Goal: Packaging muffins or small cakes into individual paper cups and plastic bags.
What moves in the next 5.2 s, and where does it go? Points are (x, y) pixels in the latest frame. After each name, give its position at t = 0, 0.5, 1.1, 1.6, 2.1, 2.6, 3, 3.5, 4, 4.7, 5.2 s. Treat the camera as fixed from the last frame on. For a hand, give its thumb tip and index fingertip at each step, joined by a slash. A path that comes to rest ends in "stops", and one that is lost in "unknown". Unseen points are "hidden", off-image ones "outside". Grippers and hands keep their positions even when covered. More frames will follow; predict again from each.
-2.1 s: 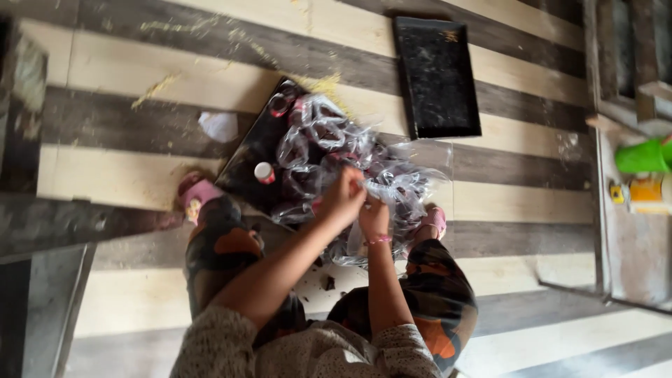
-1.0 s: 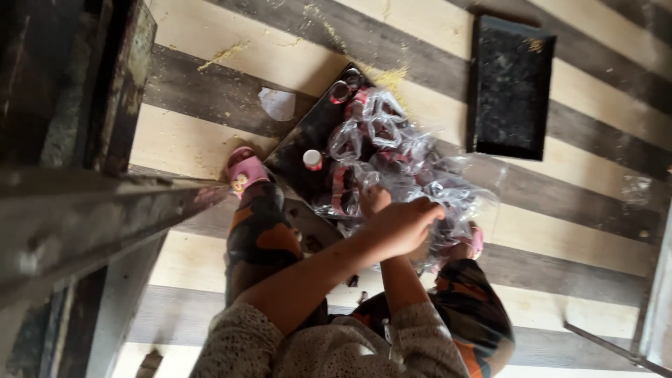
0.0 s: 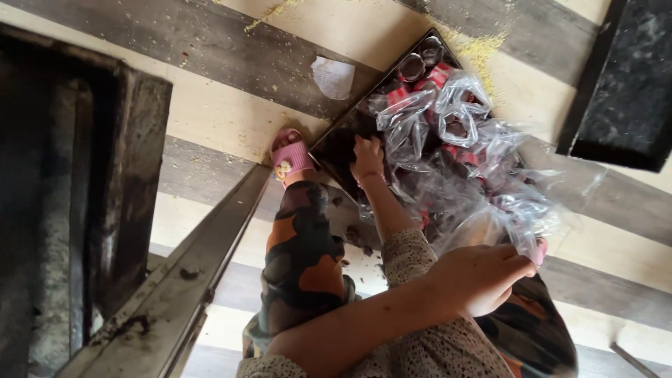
chocolate muffin in red striped cup: (370, 160) (386, 161) (483, 306) (503, 324) (479, 264) (458, 238) (485, 264) (494, 242) (499, 230) (468, 295) (400, 301)
chocolate muffin in red striped cup: (411, 68) (411, 68) (411, 68) (411, 68) (402, 73) (397, 87) (369, 99) (373, 99) (379, 113) (497, 298) (438, 302)
chocolate muffin in red striped cup: (430, 50) (430, 50) (430, 50) (430, 50) (430, 50) (421, 71) stops
left hand: (512, 287)/(529, 269) (504, 280)/(529, 267) (472, 323)/(504, 303) (486, 343)/(518, 311) (502, 293)/(480, 234) (493, 254)/(459, 210) (509, 289)/(487, 236) (520, 269)/(496, 220) (535, 247)/(519, 186) (475, 327)/(493, 293) (408, 301)/(424, 305)
right hand: (354, 166)/(357, 136) (401, 163)/(389, 155) (489, 324)/(507, 292) (383, 225)/(370, 212) (392, 82)/(395, 71) (387, 96)/(391, 88) (386, 115)/(398, 100) (374, 108)/(378, 100) (376, 118)/(386, 107) (528, 348)/(529, 319) (472, 341)/(464, 319)

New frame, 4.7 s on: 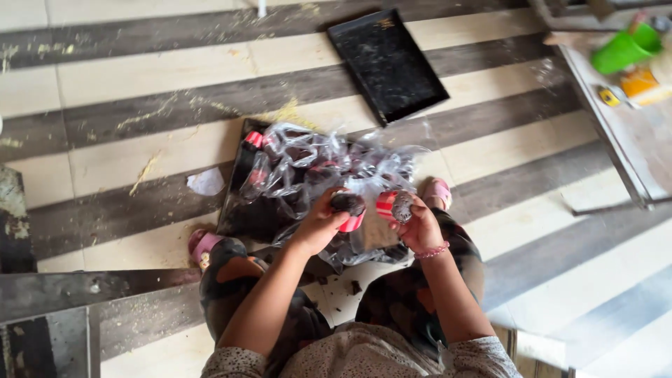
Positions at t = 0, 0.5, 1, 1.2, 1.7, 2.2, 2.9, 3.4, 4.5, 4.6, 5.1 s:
chocolate muffin in red striped cup: (349, 210) (340, 267) (344, 290) (346, 284) (339, 282) (336, 282) (328, 276) (343, 263) (449, 242) (453, 232) (426, 188)
chocolate muffin in red striped cup: (394, 206) (384, 253) (382, 265) (389, 261) (368, 249) (352, 249) (352, 250) (363, 236) (499, 173) (495, 164) (460, 166)
clear plastic bag: hidden hidden hidden hidden hidden hidden hidden hidden (335, 190) (335, 192) (342, 209)
left hand: (348, 216)/(345, 190) (324, 251)/(345, 248) (341, 261)/(358, 252) (341, 252)/(363, 257) (338, 254)/(338, 235) (326, 252)/(326, 235) (324, 253)/(326, 240) (335, 244)/(337, 228) (331, 230)/(335, 221) (330, 231)/(329, 228) (319, 228)/(308, 230)
right hand: (414, 207)/(399, 191) (389, 240)/(372, 231) (376, 256)/(362, 245) (379, 254)/(363, 244) (366, 263)/(364, 256) (353, 265)/(351, 259) (350, 264)/(345, 254) (355, 250)/(350, 240) (464, 232)/(467, 230) (465, 222)/(469, 218) (445, 184)/(442, 183)

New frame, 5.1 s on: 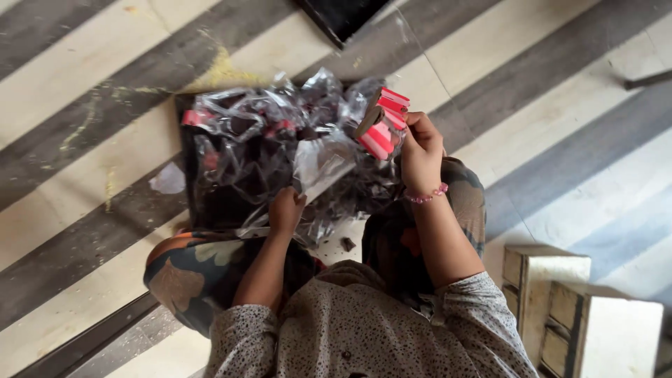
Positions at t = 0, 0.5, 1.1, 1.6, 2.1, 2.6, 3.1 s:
chocolate muffin in red striped cup: (377, 136) (375, 172) (373, 189) (378, 200) (356, 171) (346, 157) (373, 163)
chocolate muffin in red striped cup: (390, 108) (384, 134) (379, 148) (367, 166) (350, 137) (343, 132) (373, 138)
clear plastic bag: (323, 168) (311, 188) (300, 201) (294, 212) (294, 211) (304, 223) (311, 228)
left hand: (304, 198)/(295, 203) (294, 199)/(293, 197) (286, 201)/(290, 199) (267, 201)/(274, 210) (290, 218)/(285, 208) (283, 214)/(289, 219) (292, 226)/(293, 218)
right hand: (399, 123)/(395, 123) (396, 147)/(396, 145) (393, 160)/(391, 160) (384, 182)/(380, 178) (364, 150)/(357, 147) (358, 142)/(350, 139) (387, 145)/(378, 144)

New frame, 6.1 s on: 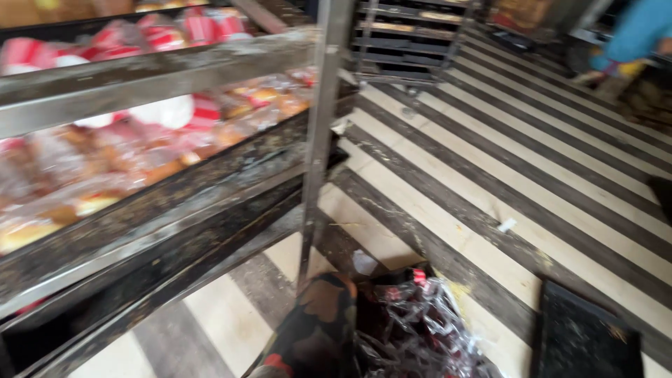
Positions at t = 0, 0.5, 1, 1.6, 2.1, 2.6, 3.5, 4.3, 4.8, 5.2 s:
chocolate muffin in red striped cup: hidden outside outside outside outside outside outside (428, 369) stops
clear plastic bag: hidden hidden outside (414, 352) (402, 333) (401, 333) (404, 332) (430, 339) (449, 351) (451, 355)

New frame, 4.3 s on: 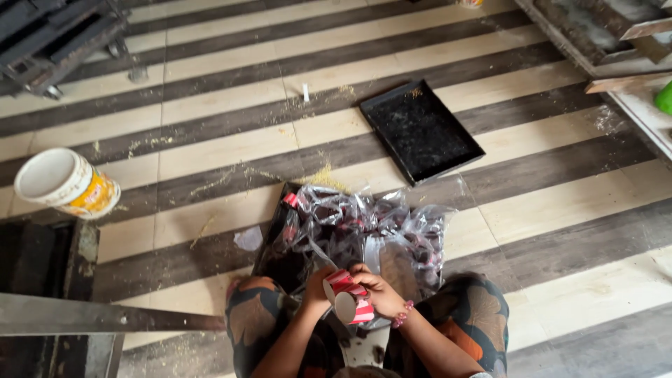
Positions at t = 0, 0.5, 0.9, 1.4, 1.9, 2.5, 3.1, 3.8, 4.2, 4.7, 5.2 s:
chocolate muffin in red striped cup: (354, 308) (370, 285) (365, 291) (376, 277) (344, 315) (344, 306) (358, 273) (325, 274) (301, 296) hidden hidden
chocolate muffin in red striped cup: (337, 286) (344, 276) (342, 278) (354, 262) (338, 287) (341, 289) (364, 250) (340, 254) hidden hidden hidden
clear plastic bag: (323, 260) (341, 252) (344, 253) (323, 247) (327, 260) (332, 256) (353, 250) (329, 264) (323, 279) (331, 296) (296, 287)
left hand: (346, 282)/(340, 277) (336, 276)/(333, 272) (346, 283)/(340, 265) (315, 259)/(308, 258) (322, 260)/(309, 266) (338, 278)/(332, 275) (345, 284)/(340, 282) (362, 320)/(357, 316) (336, 283)/(332, 283) (330, 315)/(328, 308) (274, 279)/(266, 276)
right hand: (352, 292)/(348, 285) (366, 275)/(361, 270) (363, 280)/(359, 273) (377, 266)/(372, 258) (353, 300)/(347, 293) (353, 289)/(348, 282) (378, 264)/(378, 260) (346, 262)/(346, 255) (345, 273)/(342, 267) (377, 297)/(367, 295) (322, 282)/(313, 272)

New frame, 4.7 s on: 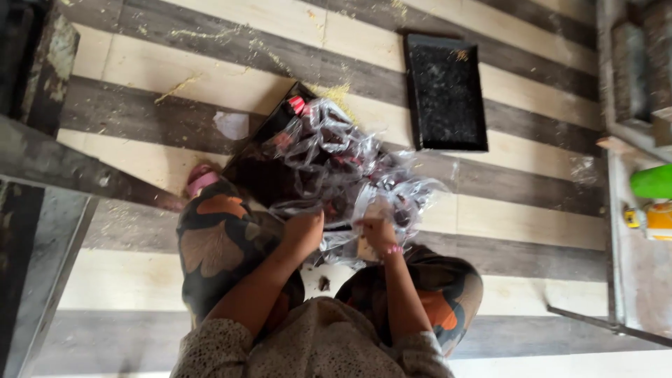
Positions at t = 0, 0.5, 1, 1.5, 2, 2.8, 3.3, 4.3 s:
clear plastic bag: (323, 210) (299, 189) (276, 172) (276, 185) hidden hidden hidden hidden
flat stack of empty plastic bags: (373, 218) (373, 218) (373, 218) (373, 218) (373, 218) (294, 35) stops
black baking tray of bagged muffins: (323, 176) (323, 176) (323, 176) (323, 176) (329, 167) (272, 27) stops
left hand: (316, 227)/(317, 220) (279, 171)/(272, 165) (250, 151)/(245, 146) (250, 168)/(242, 166) (307, 189)/(301, 185) (312, 197)/(307, 195) (300, 220)/(295, 214) (220, 181)/(216, 176)
right hand: (366, 229)/(356, 224) (325, 195)/(320, 182) (294, 189)/(295, 175) (315, 213)/(312, 206) (375, 234)/(372, 224) (346, 265)/(340, 255) (376, 238)/(375, 226) (328, 143)/(326, 130)

